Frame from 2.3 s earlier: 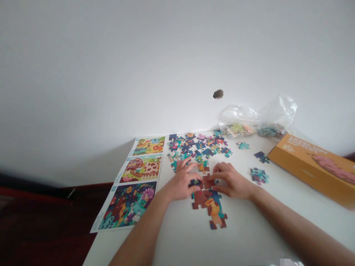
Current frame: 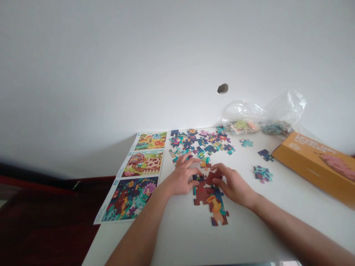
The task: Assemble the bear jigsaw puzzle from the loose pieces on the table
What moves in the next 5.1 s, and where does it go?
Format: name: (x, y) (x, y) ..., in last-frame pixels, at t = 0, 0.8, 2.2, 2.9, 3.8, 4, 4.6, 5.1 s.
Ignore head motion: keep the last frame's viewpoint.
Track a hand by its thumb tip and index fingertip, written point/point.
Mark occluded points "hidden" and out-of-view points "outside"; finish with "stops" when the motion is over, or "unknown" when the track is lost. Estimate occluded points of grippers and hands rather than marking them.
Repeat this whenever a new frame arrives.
brown puzzle piece: (214, 178) (223, 170) (210, 183) (205, 195) (203, 214) stops
left hand: (197, 182)/(202, 178) (199, 181)/(201, 176) (197, 179)/(201, 176) (197, 176)/(199, 179) (197, 182)/(202, 180) (197, 182)/(202, 180) (199, 184)/(202, 181) (202, 205)/(211, 175)
right hand: (216, 179)/(211, 173) (224, 166)/(219, 159) (212, 186)/(207, 183) (208, 193)/(209, 192) (210, 218)/(201, 210) (210, 218)/(201, 210) (213, 200)/(205, 200) (222, 212)/(203, 212)

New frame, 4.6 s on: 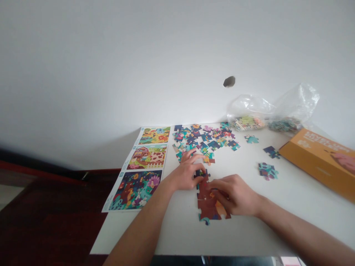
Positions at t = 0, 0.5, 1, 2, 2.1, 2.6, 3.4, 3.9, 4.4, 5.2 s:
orange, brown and teal puzzle piece: (209, 158) (209, 158) (209, 158) (209, 158) (209, 158) (209, 158) (216, 164) (219, 165) (224, 166) (214, 170)
left hand: (202, 178)/(205, 176) (205, 198)/(214, 170) (203, 190)/(212, 169) (203, 190)/(211, 175) (203, 191)/(210, 175) (197, 160)/(200, 160) (202, 171)/(205, 167) (201, 171)/(205, 168) (201, 171)/(206, 169) (205, 167)/(206, 172)
right hand: (216, 195)/(208, 194) (225, 206)/(206, 205) (223, 205)/(202, 199) (213, 197)/(206, 190) (214, 203)/(213, 206) (218, 197)/(211, 201) (220, 169)/(214, 163) (217, 170)/(217, 159) (219, 167)/(229, 161) (217, 166)/(215, 164)

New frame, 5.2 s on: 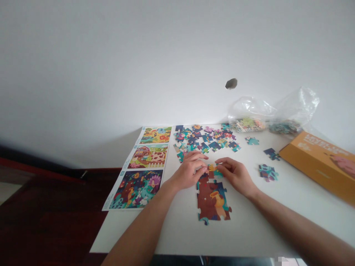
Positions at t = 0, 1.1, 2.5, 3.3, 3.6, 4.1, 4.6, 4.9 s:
brown puzzle piece: (207, 210) (207, 210) (207, 210) (210, 198) (210, 201) (210, 211) stops
partly assembled bear puzzle section: (212, 198) (212, 198) (214, 188) (215, 188) (215, 192) (215, 200) stops
orange, brown and teal puzzle piece: (215, 171) (208, 173) (195, 178) (229, 157) (225, 163) (224, 168) stops
teal striped puzzle piece: hidden hidden hidden hidden hidden (204, 148) (207, 158) (207, 159)
left hand: (206, 167)/(207, 172) (205, 166)/(205, 167) (198, 167)/(200, 170) (211, 177)/(214, 175) (211, 180)/(215, 178) (195, 159)/(196, 150) (188, 151)/(190, 142) (190, 152)/(191, 146)
right hand: (218, 166)/(216, 165) (213, 177)/(214, 174) (219, 169)/(218, 173) (229, 157)/(233, 161) (226, 162)/(229, 159) (225, 165)/(225, 162) stops

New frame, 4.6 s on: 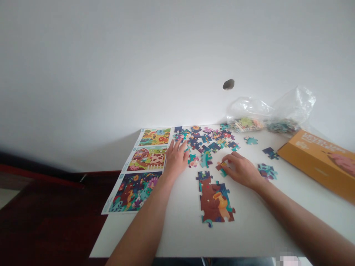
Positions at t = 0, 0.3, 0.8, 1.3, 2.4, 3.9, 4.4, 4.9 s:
orange, brown and teal puzzle piece: (224, 168) (223, 168) (223, 169) (224, 169) hidden (235, 163) stops
light teal patterned puzzle piece: (267, 170) (267, 170) (267, 170) (267, 170) (267, 170) (249, 154) (233, 157) (218, 157)
teal striped puzzle piece: (206, 159) (206, 160) (209, 162) (211, 163) (202, 151) hidden hidden hidden
left hand: (188, 152)/(189, 143) (190, 153)/(190, 147) (194, 156)/(193, 146) (203, 171)/(203, 156) (198, 162)/(204, 157) (205, 177)/(210, 172) (205, 177)/(210, 174) (206, 178)/(211, 176)
right hand: (224, 165)/(224, 163) (224, 165)/(223, 163) (223, 165)/(223, 162) (224, 164)/(223, 163) (223, 158)/(220, 148) (244, 152)/(247, 153) (234, 156)/(231, 150) (228, 158)/(226, 149)

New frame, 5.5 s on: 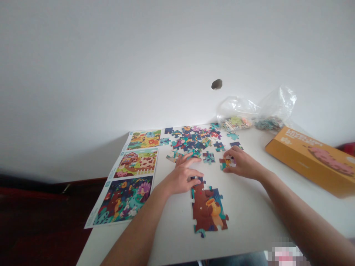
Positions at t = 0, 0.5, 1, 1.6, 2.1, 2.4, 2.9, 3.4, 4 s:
orange, brown and teal puzzle piece: (226, 164) (214, 173) (209, 179) (209, 180) (210, 182) (210, 182) (214, 168) (210, 175) (210, 174)
right hand: (226, 169)/(225, 158) (214, 170)/(210, 166) (212, 174)/(204, 169) (211, 177)/(206, 175) (210, 176)/(208, 177) (210, 177)/(209, 178) (215, 164)/(212, 164) (213, 174)/(210, 173) (215, 178)/(206, 169)

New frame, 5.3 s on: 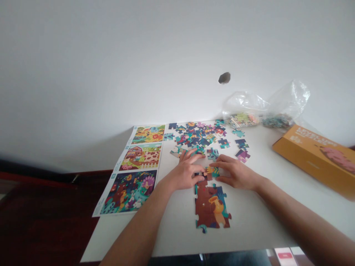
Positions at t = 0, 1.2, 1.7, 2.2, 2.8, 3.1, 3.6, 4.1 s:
orange, brown and teal puzzle piece: (212, 173) (216, 170) (228, 170) hidden hidden hidden hidden hidden
teal striped puzzle piece: hidden hidden hidden (199, 150) (199, 150) (199, 150) (199, 150) (205, 156)
left hand: (203, 178)/(205, 176) (202, 177)/(206, 174) (201, 178)/(205, 175) (190, 159)/(192, 151) (191, 156)/(193, 150) (191, 156)/(195, 151) (192, 155)/(195, 151) (195, 164)/(202, 160)
right hand: (219, 178)/(209, 167) (219, 168)/(217, 168) (232, 163)/(228, 164) (234, 159)/(224, 155) (229, 157)/(221, 153) (219, 164)/(213, 156) (219, 154)/(211, 152) (213, 159)/(207, 148)

